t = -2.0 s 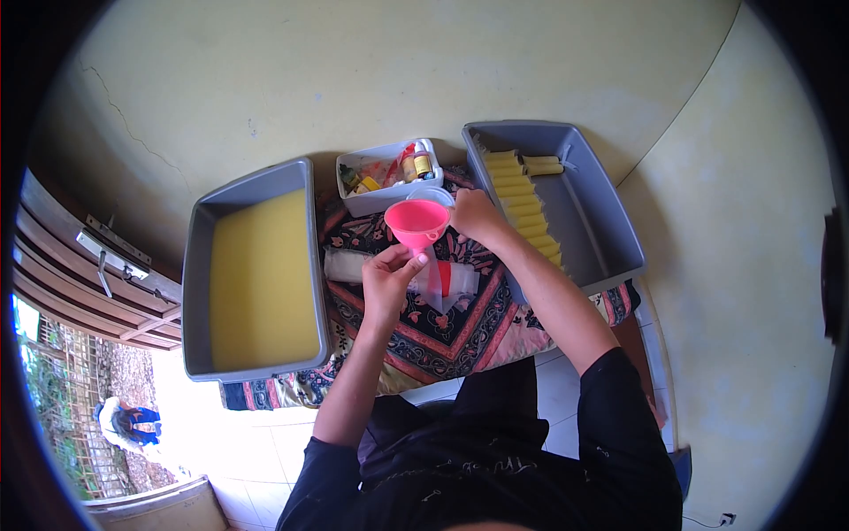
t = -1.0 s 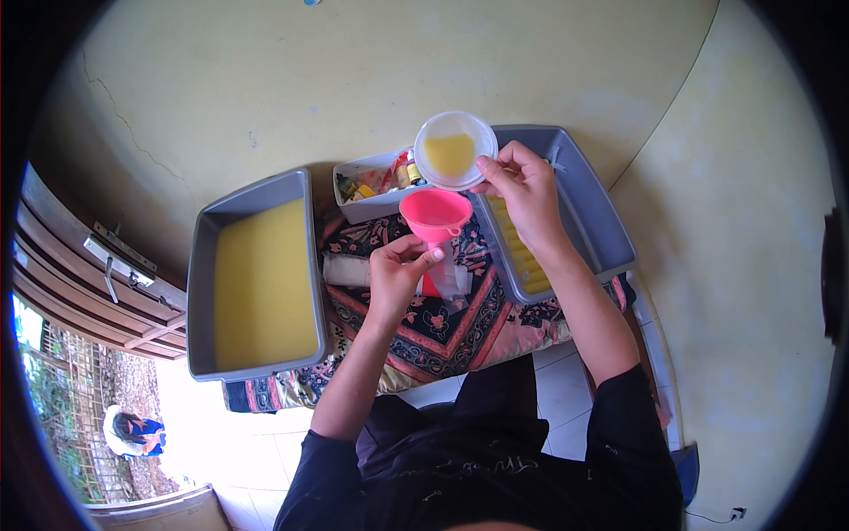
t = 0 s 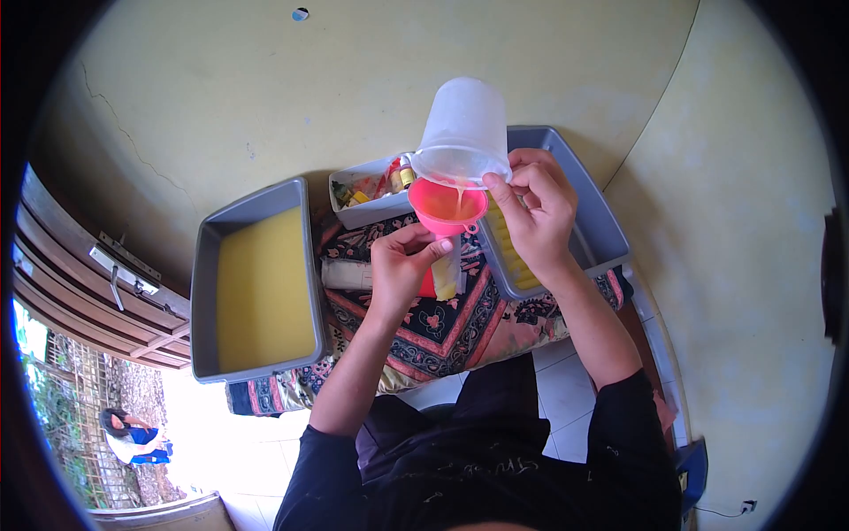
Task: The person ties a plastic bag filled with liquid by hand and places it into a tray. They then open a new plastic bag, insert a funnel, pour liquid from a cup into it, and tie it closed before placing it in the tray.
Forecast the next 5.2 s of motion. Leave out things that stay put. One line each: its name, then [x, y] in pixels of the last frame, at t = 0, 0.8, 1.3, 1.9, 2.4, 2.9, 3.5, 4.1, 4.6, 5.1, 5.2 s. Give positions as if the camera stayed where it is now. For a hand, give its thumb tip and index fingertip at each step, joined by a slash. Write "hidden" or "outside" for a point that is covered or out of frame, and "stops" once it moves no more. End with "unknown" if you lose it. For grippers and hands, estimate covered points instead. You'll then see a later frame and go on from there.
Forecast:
pink funnel: [447, 207] [439, 211] [434, 214] [434, 215] [390, 204] [266, 268] [206, 275] [185, 267] [170, 269] [237, 212] [286, 204]
translucent plastic cup: [463, 133] [459, 143] [452, 148] [447, 151] [472, 148] [320, 236] [273, 250] [277, 267] [278, 286] [338, 202] [374, 195]
narrow plastic bag for yellow liquid: [447, 272] [439, 272] [435, 274] [433, 275] [407, 272] [310, 335] [278, 318] [235, 311] [229, 322] [303, 282] [345, 286]
left hand: [450, 240]/[446, 224] [442, 239]/[438, 222] [438, 239]/[435, 222] [437, 239]/[434, 223] [397, 239]/[395, 227] [286, 297]/[285, 287] [233, 296]/[232, 290] [209, 288]/[206, 284] [198, 289]/[194, 283] [271, 248]/[266, 233] [319, 245]/[312, 229]
right hand: [491, 174]/[511, 186] [487, 192]/[502, 197] [482, 195]/[493, 198] [477, 197]/[490, 201] [494, 160]/[500, 177] [337, 232]/[357, 235] [284, 255]/[293, 249] [288, 276]/[292, 271] [287, 275]/[291, 272] [360, 196]/[375, 206] [394, 190]/[409, 203]

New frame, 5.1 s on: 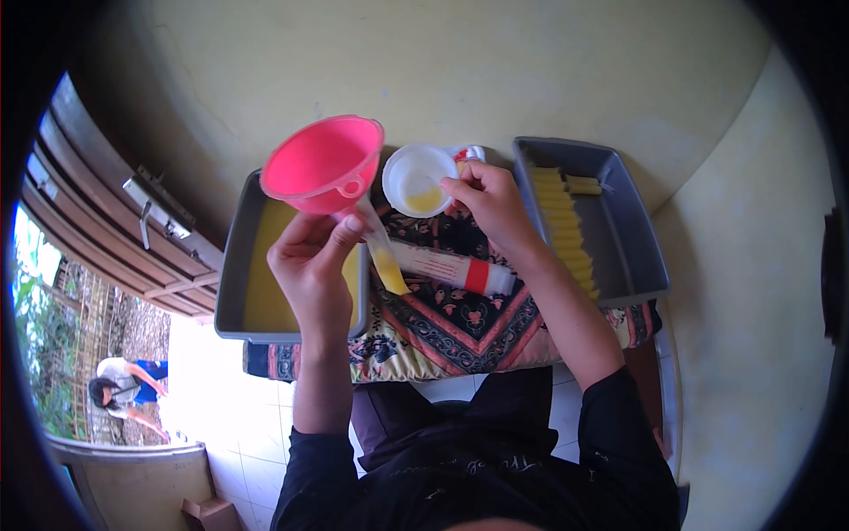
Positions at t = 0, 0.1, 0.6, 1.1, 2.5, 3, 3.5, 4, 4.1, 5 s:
pink funnel: [324, 166] [383, 170] [529, 234] [533, 227] [451, 207] [483, 215] [506, 196] [486, 226] [487, 235] [487, 235]
translucent plastic cup: [419, 181] [457, 182] [568, 164] [560, 151] [483, 229] [480, 235] stops
narrow plastic bag for yellow liquid: [383, 255] [426, 267] [516, 302] [517, 292] [456, 271] [470, 276] [468, 273] [465, 274] [464, 274] [510, 246]
left hand: [355, 212]/[351, 195] [407, 220]/[401, 202] [521, 270]/[518, 255] [526, 261]/[522, 244] [452, 240]/[450, 228] [476, 247]/[473, 234] [467, 242]/[466, 237] [470, 245]/[468, 241] [471, 245]/[469, 240] [486, 200]/[519, 212]
right hand: [444, 179]/[456, 193] [480, 182]/[492, 197] [591, 181]/[601, 202] [584, 201]/[602, 217] [496, 225]/[498, 238] [491, 242]/[509, 209] [498, 217]/[510, 212] [497, 245]/[495, 218] [495, 247]/[492, 220] [519, 189]/[513, 190]

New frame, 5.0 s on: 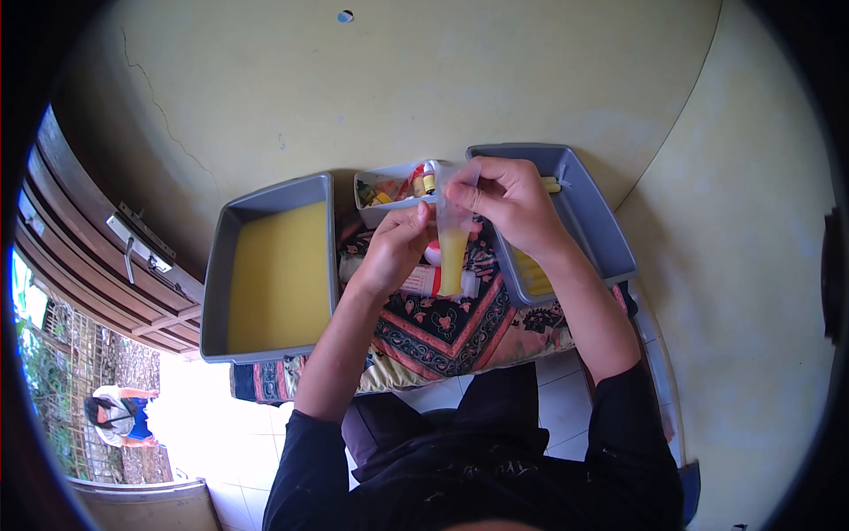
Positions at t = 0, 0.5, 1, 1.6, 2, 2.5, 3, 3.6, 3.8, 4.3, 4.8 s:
narrow plastic bag for yellow liquid: [452, 242] [466, 238] [457, 281] [460, 286] [458, 279] [458, 254] [473, 254] [458, 279] [439, 273] [443, 309] [449, 289]
left hand: [426, 203]/[460, 211] [451, 214]/[464, 209] [447, 263]/[456, 267] [450, 269]/[459, 275] [449, 263]/[458, 267] [458, 202]/[457, 196] [448, 211]/[484, 217] [457, 258]/[475, 265] [442, 246]/[457, 256] [451, 285]/[452, 298] [447, 294]/[447, 296]
right hand: [450, 188]/[447, 190] [462, 173]/[467, 177] [449, 230]/[454, 234] [450, 241]/[457, 243] [454, 235]/[457, 239] [471, 184]/[470, 185] [470, 184]/[467, 189] [467, 207]/[465, 212] [478, 222]/[467, 191] [468, 283]/[466, 278] [462, 284]/[467, 281]

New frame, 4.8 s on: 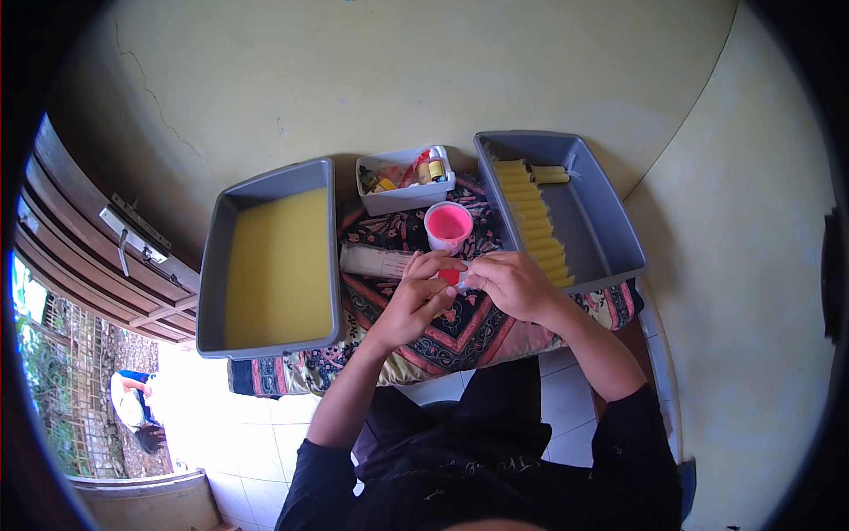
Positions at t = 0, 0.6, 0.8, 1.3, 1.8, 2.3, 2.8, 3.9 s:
narrow plastic bag for yellow liquid: [458, 284] [456, 293] [449, 301] hidden hidden hidden [451, 317] [453, 307]
left hand: [456, 290]/[455, 291] [450, 303]/[451, 303] [456, 307]/[454, 303] [450, 304]/[453, 298] [461, 315]/[460, 309] [454, 313]/[454, 308] [457, 318]/[453, 309] [459, 308]/[453, 301]
right hand: [472, 279]/[478, 276] [474, 279]/[475, 294] [474, 275]/[466, 288] [457, 296]/[465, 295] [467, 301]/[475, 297] [458, 303]/[462, 309] [464, 315]/[469, 314] [463, 307]/[464, 297]

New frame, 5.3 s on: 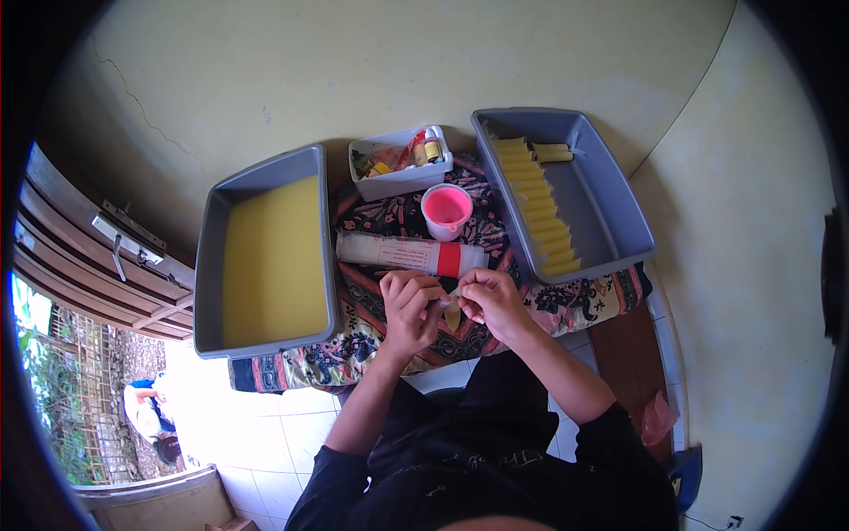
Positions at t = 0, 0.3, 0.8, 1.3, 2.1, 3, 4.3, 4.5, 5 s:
narrow plastic bag for yellow liquid: [452, 315] [452, 312] [460, 306] [453, 296] [477, 307] [473, 308] [468, 300] [470, 300] [453, 275]
left hand: [444, 297]/[443, 292] [444, 294]/[443, 288] [458, 298]/[455, 287] [463, 299]/[450, 291] [460, 296]/[447, 286] [464, 295]/[465, 285] [469, 285]/[467, 277] [472, 289]/[471, 274] [457, 270]/[459, 248]
right hand: [463, 285]/[459, 291] [453, 294]/[446, 286] [469, 271]/[472, 281] [467, 284]/[468, 291] [472, 270]/[473, 279] [481, 261]/[482, 271] [488, 238]/[489, 249] [485, 232]/[485, 243] [501, 240]/[502, 217]

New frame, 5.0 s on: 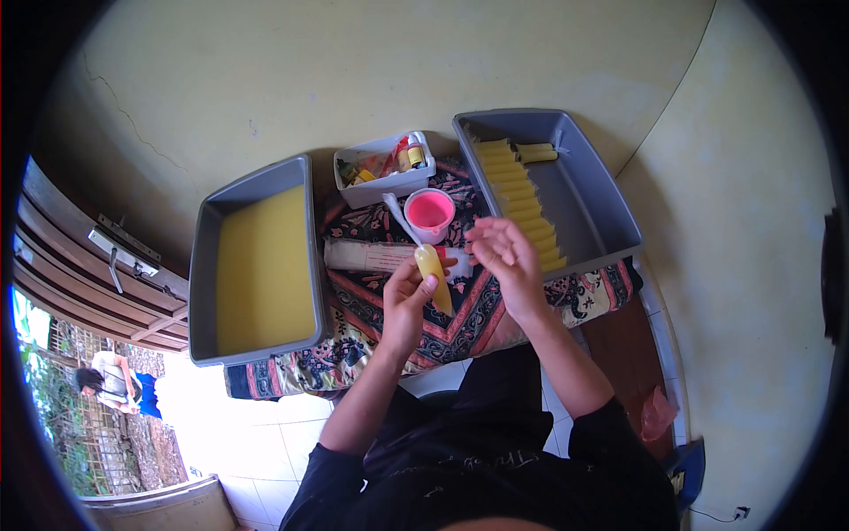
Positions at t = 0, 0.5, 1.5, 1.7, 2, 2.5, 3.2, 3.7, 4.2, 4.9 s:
narrow plastic bag for yellow liquid: [434, 277] [464, 242] [532, 207] [553, 201] [571, 174] [563, 159] [537, 150] [543, 146] [544, 157] [543, 160]
left hand: [437, 272]/[439, 251] [439, 236]/[440, 214] [510, 191]/[506, 172] [523, 190]/[521, 184] [544, 172]/[538, 168] [541, 160]/[537, 158] [531, 140]/[527, 140] [526, 140]/[527, 139] [530, 157]/[533, 156] [525, 157]/[529, 153]
right hand: [478, 240]/[479, 218] [487, 263]/[485, 244] [560, 227]/[555, 216] [592, 207]/[583, 205] [604, 171]/[597, 173] [584, 153]/[587, 151] [555, 151]/[542, 137] [553, 145]/[560, 129] [554, 149]/[559, 138] [555, 164]/[559, 144]

